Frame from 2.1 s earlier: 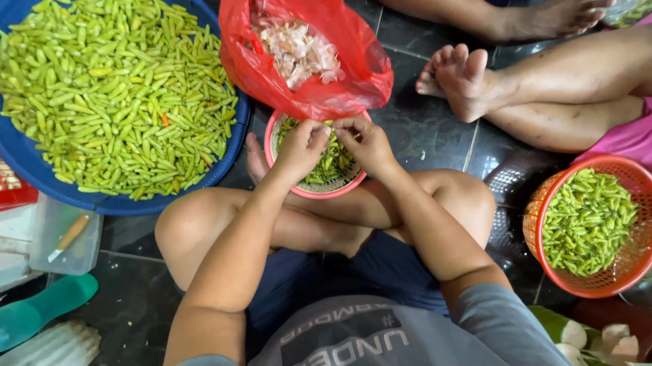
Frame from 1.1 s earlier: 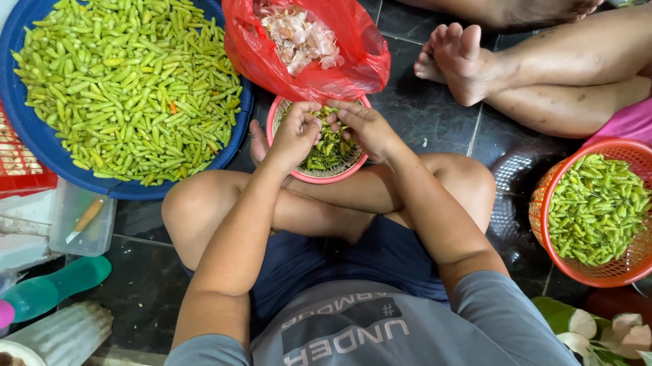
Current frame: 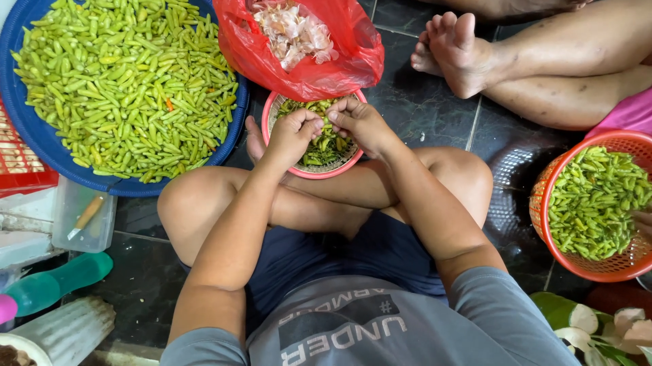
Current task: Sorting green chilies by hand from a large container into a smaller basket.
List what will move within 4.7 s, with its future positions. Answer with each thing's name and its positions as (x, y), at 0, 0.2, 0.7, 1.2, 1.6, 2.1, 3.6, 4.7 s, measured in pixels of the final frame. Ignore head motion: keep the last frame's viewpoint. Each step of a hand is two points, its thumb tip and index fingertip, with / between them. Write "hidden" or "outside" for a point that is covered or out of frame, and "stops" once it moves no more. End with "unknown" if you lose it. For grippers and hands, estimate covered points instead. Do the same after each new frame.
left hand: (320, 120)/(323, 125) (320, 120)/(323, 121) (321, 135)/(319, 128) (309, 113)/(309, 113) (309, 108)/(311, 111) (305, 126)/(308, 116) (297, 143)/(298, 146) (304, 127)/(308, 126)
right hand: (329, 115)/(330, 112) (340, 102)/(338, 102) (341, 101)/(340, 101) (323, 117)/(326, 121) (320, 119)/(318, 114) (340, 101)/(334, 95) (333, 111)/(326, 103) (316, 117)/(314, 118)

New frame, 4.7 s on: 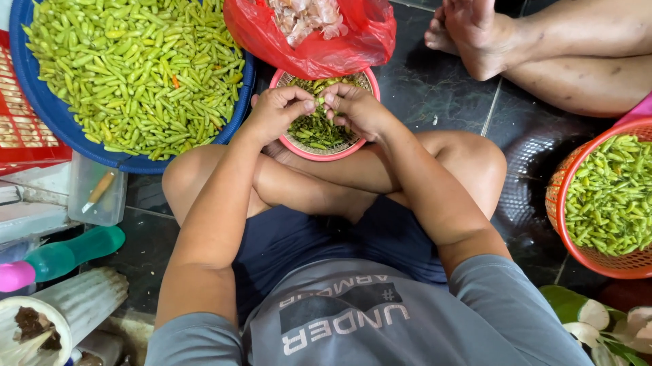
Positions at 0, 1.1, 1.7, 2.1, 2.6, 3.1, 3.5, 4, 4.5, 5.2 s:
handful of green chilies: hidden hidden hidden hidden hidden (350, 97) (339, 106) (339, 104) (345, 108) (340, 102)
left hand: (312, 106)/(316, 105) (315, 101)/(312, 104) (313, 110)/(313, 107) (310, 106)/(316, 104) (298, 93)/(303, 99) (304, 131)/(305, 129) (311, 100)/(310, 105) (314, 92)/(314, 99) (306, 120)/(297, 120) (316, 104)/(317, 114)
right hand: (325, 95)/(323, 96) (325, 101)/(324, 94) (320, 105)/(321, 101) (321, 102)/(320, 98) (340, 87)/(338, 84) (347, 76)/(343, 73) (319, 114)/(325, 104) (321, 112)/(324, 102) (341, 99)/(335, 87) (326, 99)/(326, 98)

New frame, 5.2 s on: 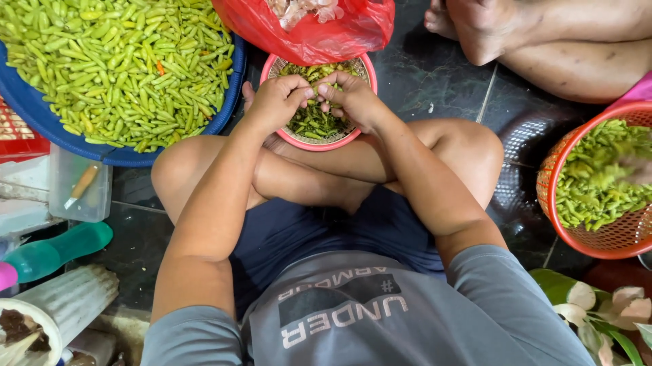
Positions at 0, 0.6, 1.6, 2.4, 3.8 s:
left hand: (310, 91)/(311, 102) (308, 89)/(309, 93) (312, 86)/(312, 79) (297, 72)/(303, 80) (307, 102)/(293, 111)
right hand: (320, 86)/(319, 85) (338, 62)/(330, 70) (316, 86)/(318, 86) (318, 84)/(322, 78) (314, 97)/(314, 95)

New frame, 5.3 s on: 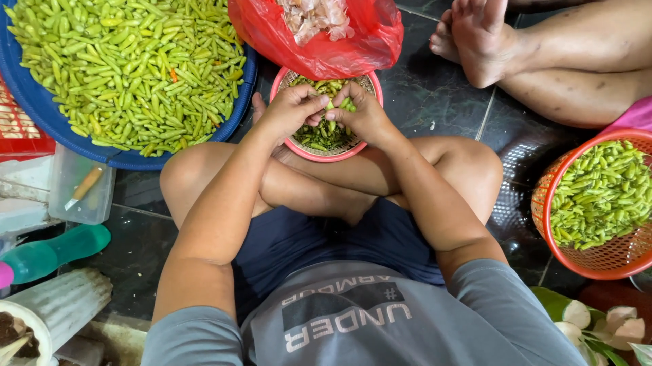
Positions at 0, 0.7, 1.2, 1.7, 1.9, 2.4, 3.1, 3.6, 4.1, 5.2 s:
handful of green chilies: (345, 105) (351, 99) (361, 97) (351, 100) (340, 110) (338, 112) (358, 103) (354, 102) (339, 108) (357, 104)
left hand: (326, 98)/(322, 104) (326, 93)/(322, 100) (319, 109)/(316, 108) (320, 119)/(321, 111) (307, 103)/(309, 105) (314, 109)/(313, 113) (315, 123)/(311, 122) (313, 123)/(311, 116) (318, 100)/(319, 104) (316, 124)/(311, 123)
right hand: (325, 114)/(335, 103) (335, 107)/(343, 96) (361, 84)/(344, 68) (337, 104)/(336, 97) (323, 118)/(324, 107) (322, 120)/(322, 114) (358, 90)/(347, 81) (341, 92)/(345, 89) (322, 117)/(328, 99) (345, 91)/(346, 87)

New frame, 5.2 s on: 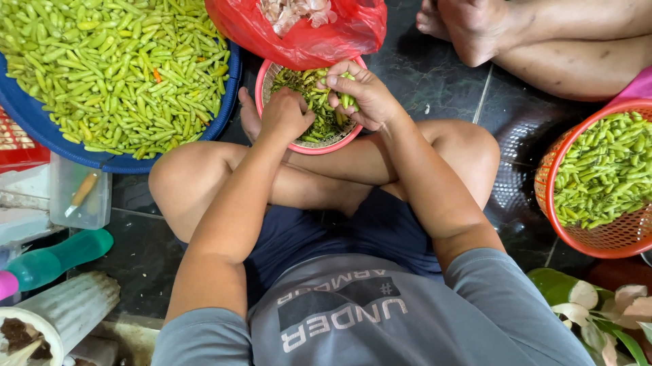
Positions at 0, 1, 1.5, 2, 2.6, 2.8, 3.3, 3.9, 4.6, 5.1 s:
handful of green chilies: (345, 93) (338, 89) (339, 102) (352, 87) (343, 99) (341, 101) (336, 96) (335, 102) (352, 89) (343, 102)
left hand: (308, 115)/(303, 114) (311, 95)/(315, 96) (307, 91)/(310, 92) (296, 120)/(292, 123) (304, 124)/(301, 125) (301, 127)/(298, 125) (305, 104)/(309, 103) (307, 98)/(308, 112) (305, 109)/(304, 111) (301, 129)/(299, 129)
right hand: (332, 79)/(333, 75) (319, 90)/(321, 83) (326, 79)/(325, 77) (350, 62)/(344, 61) (331, 81)/(330, 75) (329, 86)/(329, 79) (320, 94)/(320, 82) (323, 90)/(321, 88) (350, 69)/(343, 65) (330, 83)/(326, 79)

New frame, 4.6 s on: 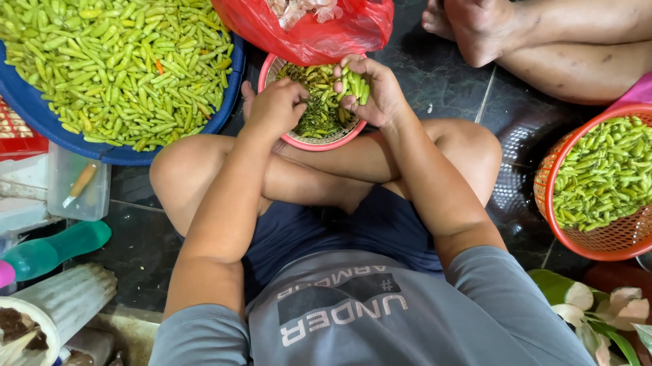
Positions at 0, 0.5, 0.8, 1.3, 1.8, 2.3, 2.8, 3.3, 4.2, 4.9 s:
handful of green chilies: (354, 85) (345, 98) (330, 106) (340, 101) (338, 101) (345, 98) (344, 96) (336, 95) (349, 93) (346, 96)
left hand: (306, 105)/(305, 106) (301, 125)/(299, 125) (309, 111)/(305, 113) (319, 98)/(322, 96) (318, 96)/(320, 96) (311, 130)/(310, 125) (308, 118)/(310, 119) (307, 106)/(309, 109) (309, 106)/(306, 109) (309, 117)/(307, 118)
right hand: (353, 66)/(346, 62) (333, 79)/(329, 75) (315, 110)/(313, 101) (322, 86)/(324, 84) (326, 82)/(326, 85) (339, 82)/(332, 76) (329, 90)/(330, 85) (318, 94)/(319, 93) (343, 69)/(337, 69) (333, 79)/(332, 75)

